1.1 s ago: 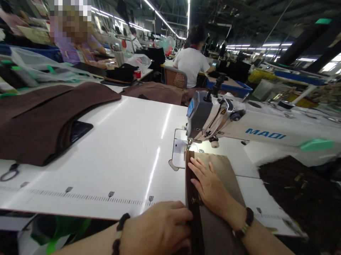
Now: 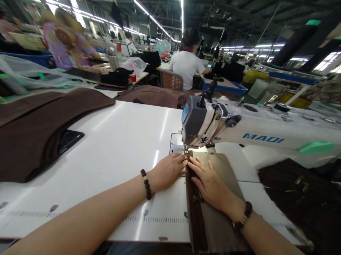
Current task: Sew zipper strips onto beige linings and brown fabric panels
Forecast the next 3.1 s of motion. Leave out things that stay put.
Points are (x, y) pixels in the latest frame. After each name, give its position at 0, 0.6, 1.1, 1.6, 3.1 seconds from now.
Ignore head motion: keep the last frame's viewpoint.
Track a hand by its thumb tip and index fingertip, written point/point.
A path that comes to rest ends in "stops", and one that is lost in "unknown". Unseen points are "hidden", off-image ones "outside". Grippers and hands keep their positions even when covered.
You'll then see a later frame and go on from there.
brown fabric panel with slit: (40, 125) (40, 125) (40, 125) (40, 125) outside
left hand: (187, 171)/(189, 164) (201, 249)/(204, 239) (199, 254)/(201, 250) (200, 254)/(195, 248) (84, 117)/(82, 128)

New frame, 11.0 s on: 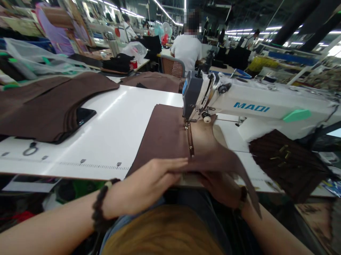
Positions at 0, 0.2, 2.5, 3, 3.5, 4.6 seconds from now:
beige lining piece: (220, 138) (215, 152) hidden hidden (221, 145) (221, 144)
dark brown zipper strip: (191, 144) (190, 158) (190, 145) (191, 145) (191, 146) (191, 142)
brown fabric panel with slit: (178, 145) hidden (186, 168) (187, 168) (188, 167) (182, 156)

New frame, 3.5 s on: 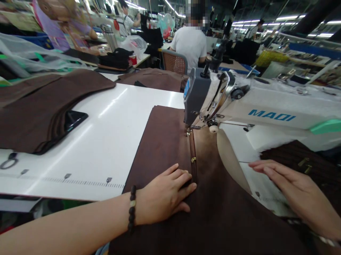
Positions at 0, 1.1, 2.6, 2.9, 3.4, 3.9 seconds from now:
beige lining piece: (230, 159) (229, 155) (223, 137) (224, 134) stops
dark brown zipper strip: (193, 157) (193, 152) (190, 137) stops
brown fabric panel with slit: (189, 184) (183, 169) (179, 149) (178, 146) stops
left hand: (192, 211)/(197, 186) (194, 207)/(197, 183) (188, 157)/(192, 147) (190, 160)/(192, 148) stops

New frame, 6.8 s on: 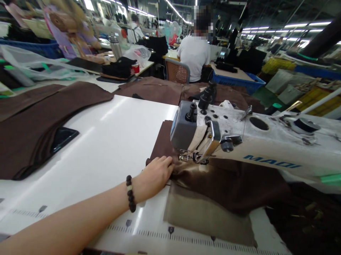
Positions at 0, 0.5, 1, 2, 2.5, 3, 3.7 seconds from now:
beige lining piece: (208, 216) (208, 216) (208, 216) (196, 236) hidden hidden hidden
brown fabric panel with slit: (210, 177) (210, 177) (213, 177) (217, 180) (222, 188) (213, 176) (201, 182)
left hand: (169, 173)/(172, 172) (176, 164)/(174, 167) (171, 167)/(176, 167) (176, 169)/(181, 170) (181, 161)/(179, 171) (180, 167)/(177, 169) (184, 180)/(174, 172)

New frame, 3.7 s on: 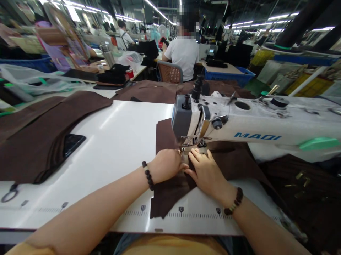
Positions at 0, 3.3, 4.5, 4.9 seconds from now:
left hand: (187, 167)/(178, 162) (184, 167)/(181, 153) stops

